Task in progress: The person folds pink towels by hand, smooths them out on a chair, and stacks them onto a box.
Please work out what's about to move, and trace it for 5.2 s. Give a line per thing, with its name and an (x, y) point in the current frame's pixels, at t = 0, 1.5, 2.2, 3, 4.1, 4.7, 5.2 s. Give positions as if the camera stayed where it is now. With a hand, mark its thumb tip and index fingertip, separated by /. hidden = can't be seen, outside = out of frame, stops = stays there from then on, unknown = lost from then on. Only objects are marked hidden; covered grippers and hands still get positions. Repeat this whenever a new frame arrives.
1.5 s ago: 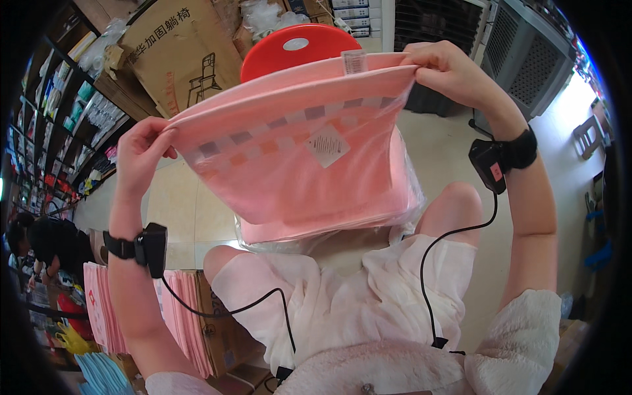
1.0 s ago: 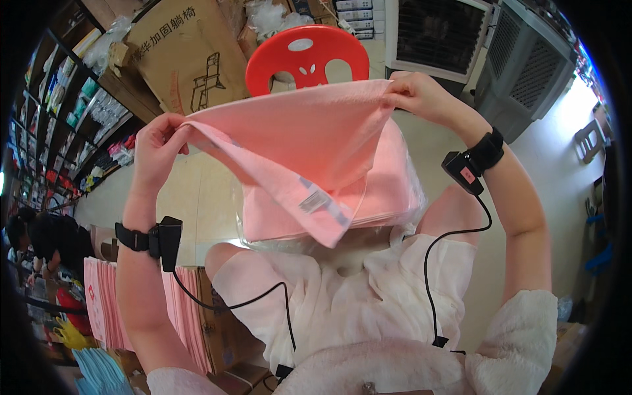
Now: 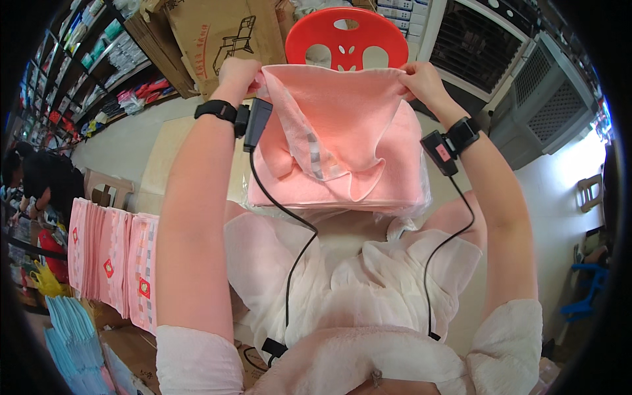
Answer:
pink towel with checkered band: (328, 128) (313, 145) (304, 142) (317, 141) (328, 126) (319, 205) (330, 139)
left hand: (257, 66)/(257, 74) (256, 114)/(257, 120) (242, 115)/(242, 120) (244, 116)/(244, 122) (237, 106)/(237, 110) (233, 113)/(238, 117) (234, 114)/(240, 118)
right hand: (399, 77)/(395, 72) (316, 177)/(316, 173) (355, 111)/(352, 97) (396, 106)/(380, 99) (405, 88)/(400, 81) (376, 188)/(372, 159) (385, 80)/(378, 72)

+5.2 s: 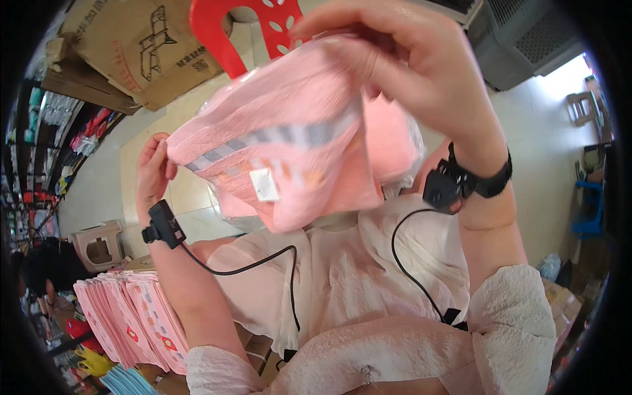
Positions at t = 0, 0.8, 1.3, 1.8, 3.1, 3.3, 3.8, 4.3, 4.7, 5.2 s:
pink towel with checkered band: (281, 143) (267, 99) (269, 88) (292, 146) (294, 147) (291, 148) (291, 152) (312, 176) (309, 160) (304, 145)
left hand: (163, 141)/(172, 140) (120, 110)/(120, 103) (145, 156)/(141, 145) (232, 192)/(229, 189) (249, 208)/(238, 208) (248, 209)/(236, 209) (227, 227)/(220, 226) (234, 246)/(238, 242) (218, 176)/(227, 175) (224, 140)/(226, 141)
right hand: (339, 46)/(321, 32) outside (424, 24)/(417, 20) (415, 107)/(412, 109) (394, 117)/(386, 113) (393, 114)/(385, 110) (421, 125)/(416, 126) (426, 175)/(422, 176) (389, 101)/(385, 100) (361, 81)/(358, 79)

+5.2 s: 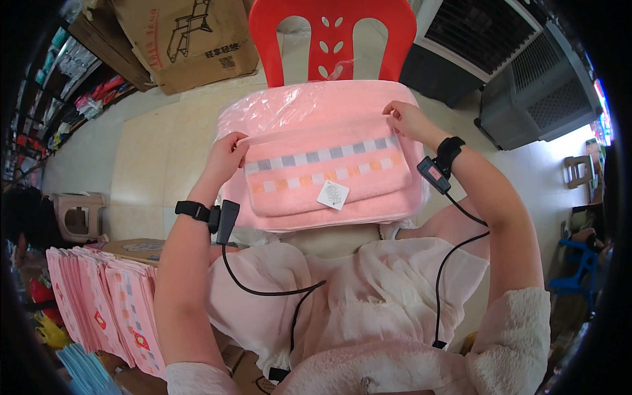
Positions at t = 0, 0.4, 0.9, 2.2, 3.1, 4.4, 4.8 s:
pink towel with checkered band: (326, 168) (327, 164) (327, 165) (270, 184) (111, 394) hidden hidden
left hand: (248, 143)/(249, 145) (248, 144)/(244, 143) (256, 147)/(250, 145) (152, 179)/(152, 172) unknown
right hand: (392, 120)/(388, 118) (392, 115)/(390, 109) (385, 119)/(381, 111) (431, 96)/(426, 85) (95, 239)/(104, 221) unknown

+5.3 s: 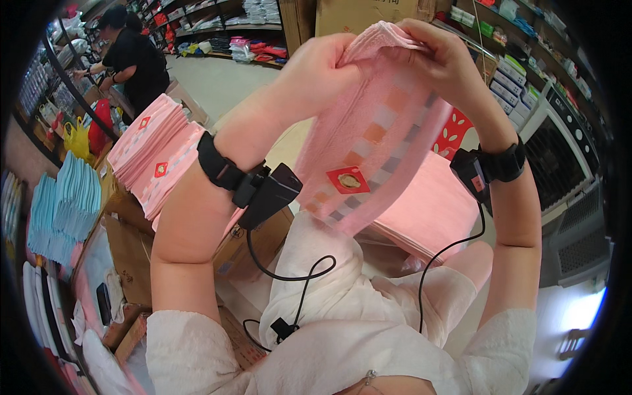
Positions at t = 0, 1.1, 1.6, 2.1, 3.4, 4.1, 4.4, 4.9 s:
pink towel with checkered band: (373, 133) (231, 134) (253, 150) (201, 196) (209, 192) stops
pink towel with checkered band: (430, 212) (430, 212) (430, 212) (430, 212) (430, 212) (417, 200) (415, 199) (412, 194)
left hand: (371, 73)/(373, 66) (211, 168)/(201, 140) (223, 221)/(229, 209) (141, 225)/(145, 223) (353, 159)/(350, 147) (343, 177)/(340, 184) (345, 180)/(341, 185) (343, 188)/(341, 187)
right hand: (394, 58)/(386, 35) (206, 94)/(203, 84) (266, 47)/(266, 46) (223, 127)/(233, 131) (470, 180)/(465, 181) (450, 244)/(452, 247) (458, 246)/(460, 250) (443, 222)/(446, 225)

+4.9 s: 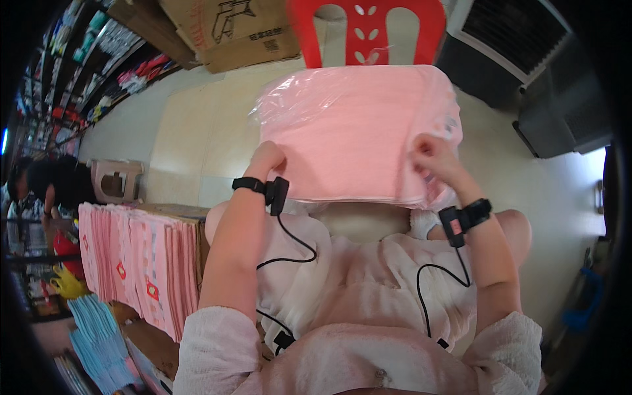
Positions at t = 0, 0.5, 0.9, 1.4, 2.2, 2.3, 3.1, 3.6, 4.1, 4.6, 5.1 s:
pink towel with checkered band: (354, 136) (383, 132) (376, 143) (365, 146) (370, 140) (373, 139) (368, 136) (373, 136) (367, 142) (374, 137) (380, 146)
left hand: (278, 165)/(276, 166) (277, 139)/(270, 138) (355, 153)/(347, 149) (346, 149)/(339, 147) (348, 164)/(347, 159) (346, 170)/(343, 168) (327, 121)/(335, 134) (333, 116)/(337, 119) (344, 125)/(347, 129) (349, 118)/(356, 116) (361, 122)/(367, 127)
right hand: (411, 157)/(416, 157) (367, 174)/(368, 171) (404, 364)/(392, 363) (418, 361)/(406, 361) (412, 108)/(404, 103) (427, 113)/(424, 108) (418, 128)/(431, 118) (433, 115)/(441, 113) (427, 96)/(437, 89) (417, 101)/(420, 79) (388, 119)/(387, 104)

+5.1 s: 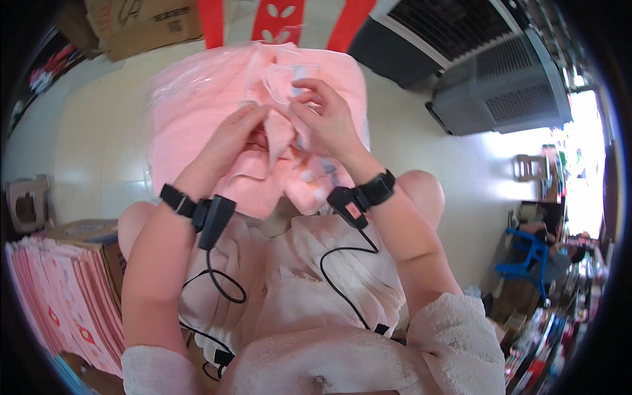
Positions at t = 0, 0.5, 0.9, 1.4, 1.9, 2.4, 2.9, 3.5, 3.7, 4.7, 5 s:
pink towel with checkered band: (283, 138) (275, 144) (279, 131) (260, 137) (281, 137) (282, 138) (278, 136) (283, 139) (290, 138) (326, 130) (324, 133)
left hand: (261, 111)/(268, 116) (268, 124)/(268, 126) (227, 104)/(232, 102) (194, 99)/(203, 90) (253, 144)/(261, 133) (266, 129)/(279, 114) (256, 133)/(274, 120) (267, 146)/(280, 136) (266, 142)/(273, 126) (288, 155)/(285, 139) (294, 164)/(285, 159)
right hand: (293, 106)/(293, 89) (278, 134)/(287, 124) (380, 82)/(381, 88) (273, 177)/(271, 167) (295, 102)/(294, 79) (284, 122)/(281, 112) (293, 130)/(291, 119) (285, 131)/(281, 118) (338, 78)/(341, 70) (413, 60)/(409, 58) (412, 62)/(408, 60)

